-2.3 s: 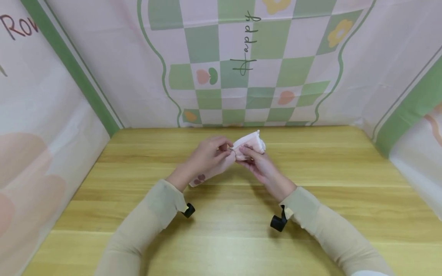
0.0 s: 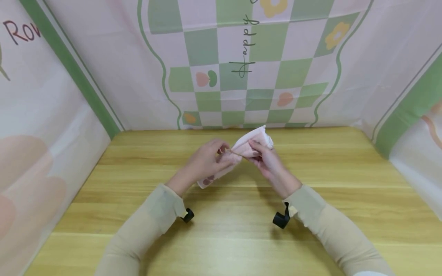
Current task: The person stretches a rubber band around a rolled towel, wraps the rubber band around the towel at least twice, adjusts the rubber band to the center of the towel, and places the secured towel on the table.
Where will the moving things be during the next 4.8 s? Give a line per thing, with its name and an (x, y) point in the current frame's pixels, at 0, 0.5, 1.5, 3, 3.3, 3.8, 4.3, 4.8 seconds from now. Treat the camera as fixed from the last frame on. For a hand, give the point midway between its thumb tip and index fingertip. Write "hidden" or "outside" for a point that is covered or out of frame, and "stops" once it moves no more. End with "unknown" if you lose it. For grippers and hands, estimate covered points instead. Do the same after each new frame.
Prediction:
thin brown rubber band: (235, 153) (234, 153) (237, 154) (234, 157) (233, 159) stops
right hand: (259, 141) (258, 141) (254, 145) (252, 149) (252, 149) (250, 148) (252, 148) (253, 147)

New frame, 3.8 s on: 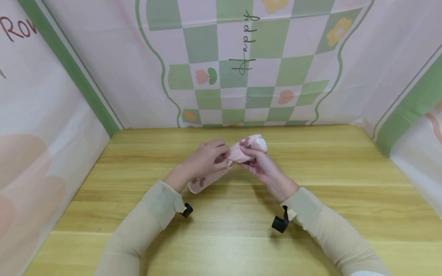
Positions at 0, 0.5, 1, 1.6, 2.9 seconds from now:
left hand: (237, 161) (237, 159) (238, 157) (229, 167) (212, 165)
right hand: (250, 147) (252, 146) (254, 145) (256, 143) (267, 157)

